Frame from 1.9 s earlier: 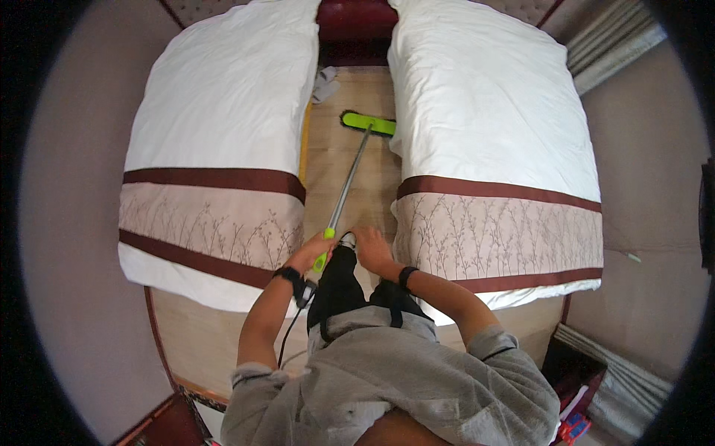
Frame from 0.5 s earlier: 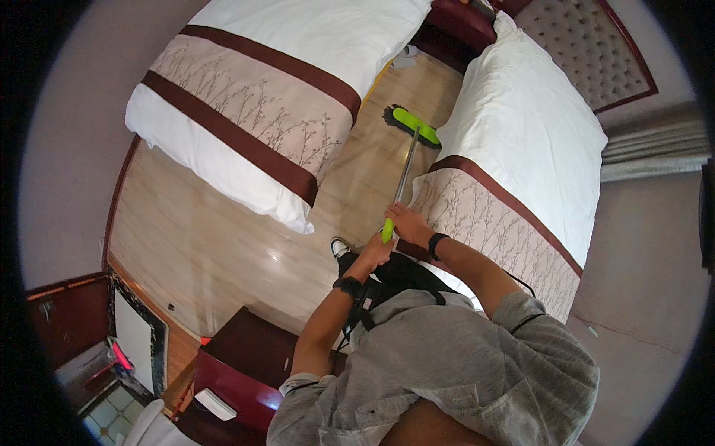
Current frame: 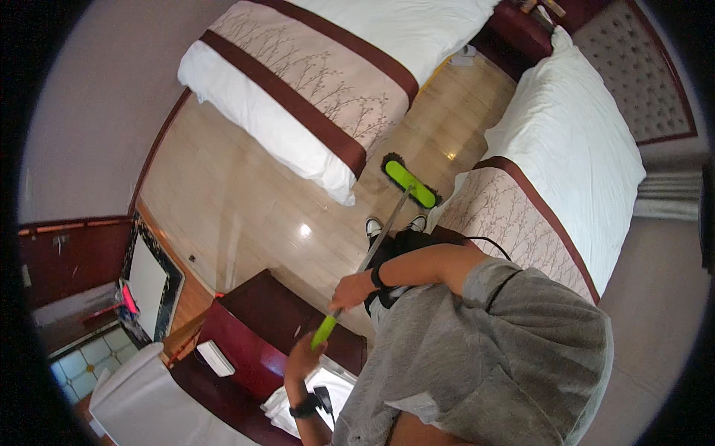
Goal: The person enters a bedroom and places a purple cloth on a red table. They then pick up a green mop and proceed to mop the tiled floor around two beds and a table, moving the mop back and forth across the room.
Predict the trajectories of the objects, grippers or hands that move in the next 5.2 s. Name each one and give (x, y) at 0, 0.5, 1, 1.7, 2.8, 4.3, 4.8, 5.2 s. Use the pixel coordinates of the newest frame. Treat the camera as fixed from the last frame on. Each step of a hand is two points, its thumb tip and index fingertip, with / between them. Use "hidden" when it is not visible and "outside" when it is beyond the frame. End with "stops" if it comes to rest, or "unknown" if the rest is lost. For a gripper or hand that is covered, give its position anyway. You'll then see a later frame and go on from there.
green flat mop with metal handle: (378, 243) (389, 212) (438, 119) (429, 131) (459, 104) (404, 190) (435, 168) (432, 147)
left hand: (328, 344)/(324, 335) (354, 307)/(350, 304) (400, 171)/(398, 173) (394, 212)/(386, 225) (447, 152)/(441, 155) (377, 279)/(372, 279) (422, 235)/(413, 226) (393, 206)/(384, 203)
right hand: (347, 312)/(339, 305) (366, 279)/(362, 276) (408, 161)/(406, 156) (396, 209)/(392, 202) (460, 163)/(453, 145) (386, 260)/(383, 258) (409, 220)/(409, 214) (396, 200)/(395, 188)

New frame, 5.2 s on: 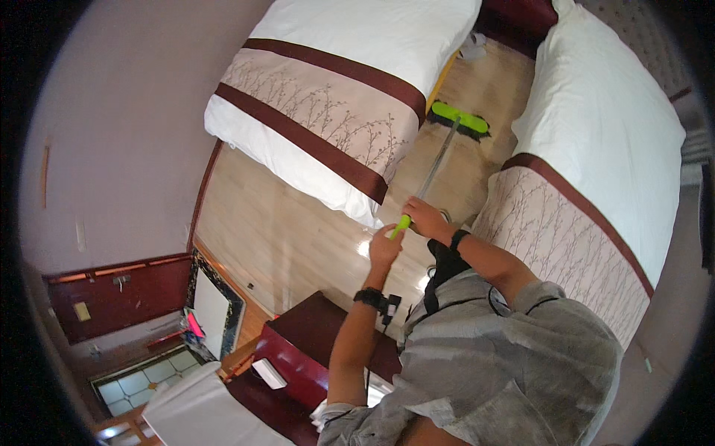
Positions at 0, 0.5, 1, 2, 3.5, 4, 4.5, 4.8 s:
green flat mop with metal handle: (437, 163) (440, 159) (421, 231) (419, 223) (382, 256) (448, 150) (399, 232) (339, 285)
left hand: (403, 231)/(396, 229) (396, 224)/(409, 214) (405, 275)/(402, 276) (406, 250)/(403, 252) (374, 272)/(370, 274) (428, 174)/(427, 178) (376, 262)/(374, 262) (315, 289)/(311, 291)
right hand: (410, 223)/(405, 212) (431, 184)/(431, 182) (392, 321)/(398, 319) (363, 295)/(379, 293) (317, 333)/(321, 335) (400, 200)/(411, 204) (334, 298)/(347, 301) (256, 319)/(268, 324)

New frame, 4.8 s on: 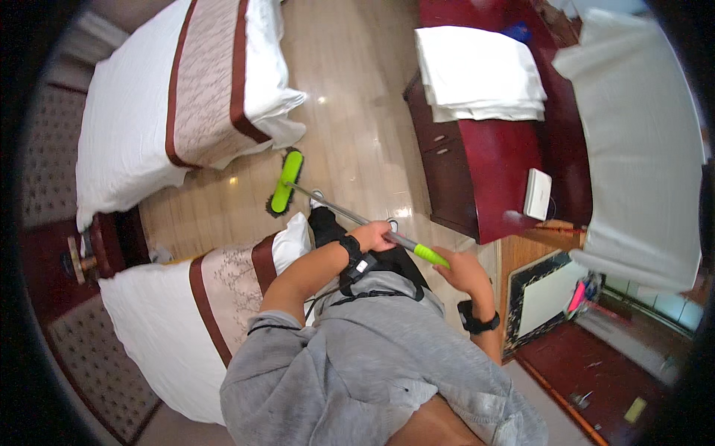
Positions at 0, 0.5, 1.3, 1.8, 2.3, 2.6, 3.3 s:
green flat mop with metal handle: (344, 212) (369, 187) (314, 264) (333, 301) (322, 225) (310, 239) (322, 311)
left hand: (391, 229)/(396, 231) (396, 227)/(395, 225) (323, 342)/(323, 339) (356, 393)/(349, 399) (336, 296)/(327, 298) (320, 306)/(311, 307) (333, 388)/(327, 390)
right hand: (436, 268)/(435, 250) (407, 272)/(412, 254) (324, 314)/(317, 307) (350, 359)/(345, 355) (333, 280)/(327, 277) (330, 295)/(312, 291) (339, 359)/(337, 355)

